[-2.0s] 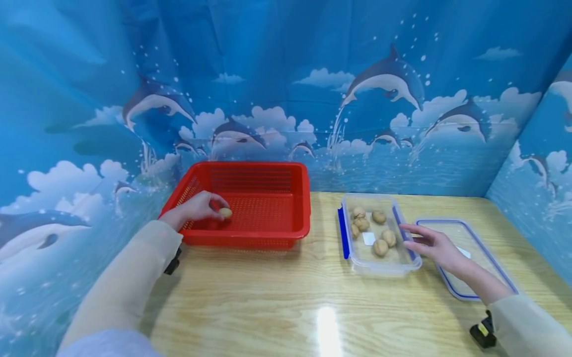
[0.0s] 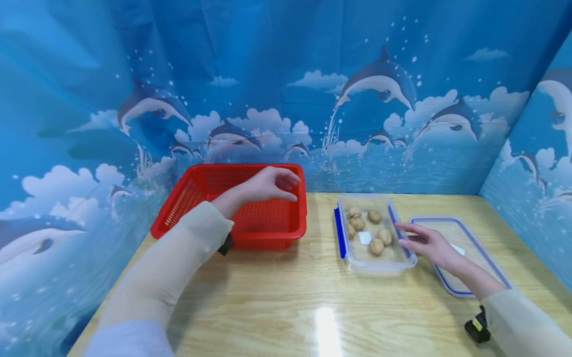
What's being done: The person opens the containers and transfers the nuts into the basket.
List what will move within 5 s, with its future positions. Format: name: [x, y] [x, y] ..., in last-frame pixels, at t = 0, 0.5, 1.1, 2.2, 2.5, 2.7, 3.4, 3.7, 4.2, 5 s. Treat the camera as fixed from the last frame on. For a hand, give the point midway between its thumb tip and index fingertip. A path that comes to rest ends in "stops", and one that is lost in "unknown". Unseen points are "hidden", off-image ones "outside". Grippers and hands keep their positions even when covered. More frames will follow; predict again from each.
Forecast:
light brown walnut: [376, 247] [376, 247] [376, 247] [374, 251] [373, 251] [372, 252] [364, 228] [332, 216] [270, 199] [250, 212]
left hand: [297, 192] [368, 223] [383, 244] [380, 252] [379, 253] [379, 253] [369, 234] [337, 222] [276, 203] [253, 215]

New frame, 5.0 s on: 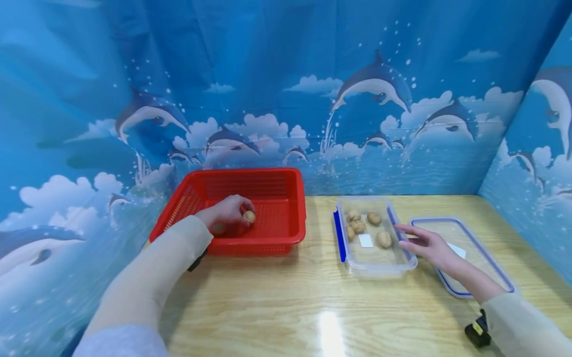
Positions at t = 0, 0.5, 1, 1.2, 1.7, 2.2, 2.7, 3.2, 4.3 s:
light brown walnut: [350, 233] [350, 233] [350, 233] [350, 233] [350, 233] [350, 233] [350, 233] hidden [363, 246]
left hand: [252, 220] [252, 223] [261, 207] [272, 197] [333, 211] [359, 223] [358, 230] [356, 236] [368, 247]

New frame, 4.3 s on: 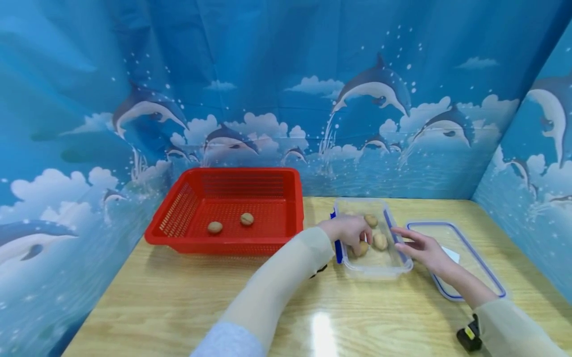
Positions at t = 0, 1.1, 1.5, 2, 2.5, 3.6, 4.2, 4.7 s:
light brown walnut: [360, 248] [343, 214] [305, 202] [268, 192] [261, 213] [263, 226] stops
left hand: [365, 248] [346, 217] [308, 205] [271, 196] [263, 215] [272, 210] [323, 203] [361, 219]

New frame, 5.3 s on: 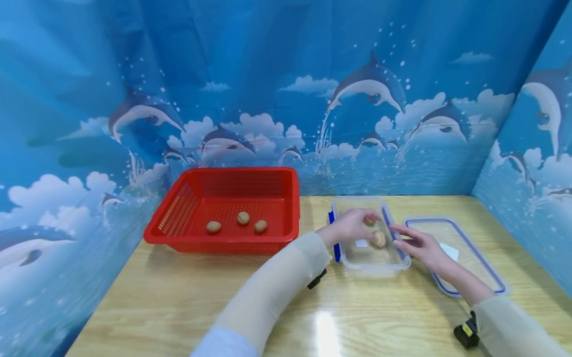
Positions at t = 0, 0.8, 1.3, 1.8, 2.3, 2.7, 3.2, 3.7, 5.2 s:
light brown walnut: [378, 239] [377, 239] [376, 241] [376, 242] [372, 228] [363, 213] [326, 200] [267, 188] [256, 216]
left hand: [381, 229] [382, 238] [381, 242] [380, 240] [376, 230] [367, 213] [329, 202] [270, 190] [262, 203]

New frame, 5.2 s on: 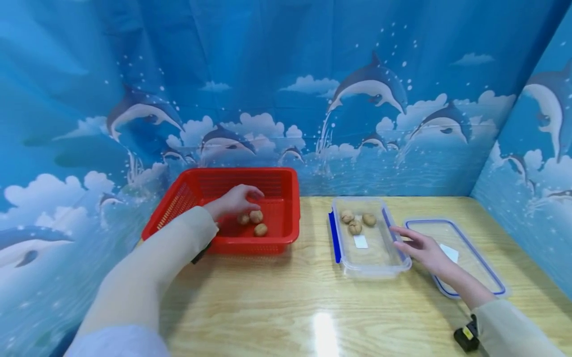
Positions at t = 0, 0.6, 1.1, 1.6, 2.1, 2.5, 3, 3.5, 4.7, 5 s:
light brown walnut: [355, 227] [355, 227] [355, 227] [355, 227] [355, 227] [357, 230] [358, 237] [360, 239] [325, 193] [287, 182]
left hand: [262, 203] [325, 199] [364, 215] [369, 224] [364, 226] [361, 230] [361, 237] [363, 242] [327, 196] [290, 185]

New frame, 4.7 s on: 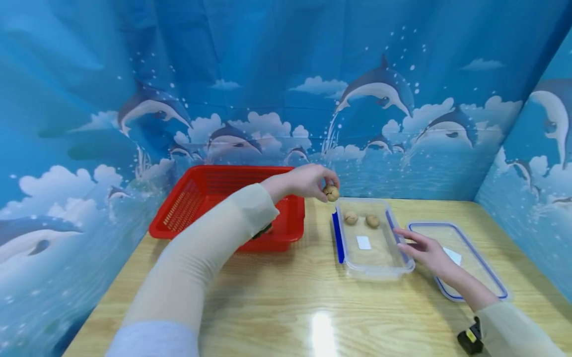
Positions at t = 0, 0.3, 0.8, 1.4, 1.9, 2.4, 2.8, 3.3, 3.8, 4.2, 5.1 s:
light brown walnut: [332, 192] [294, 182] [276, 195] [279, 215] [275, 215] stops
left hand: [333, 196] [296, 184] [278, 198] [282, 218] [281, 212] [307, 186] [356, 195] [375, 212] [377, 224] [377, 232] [376, 229]

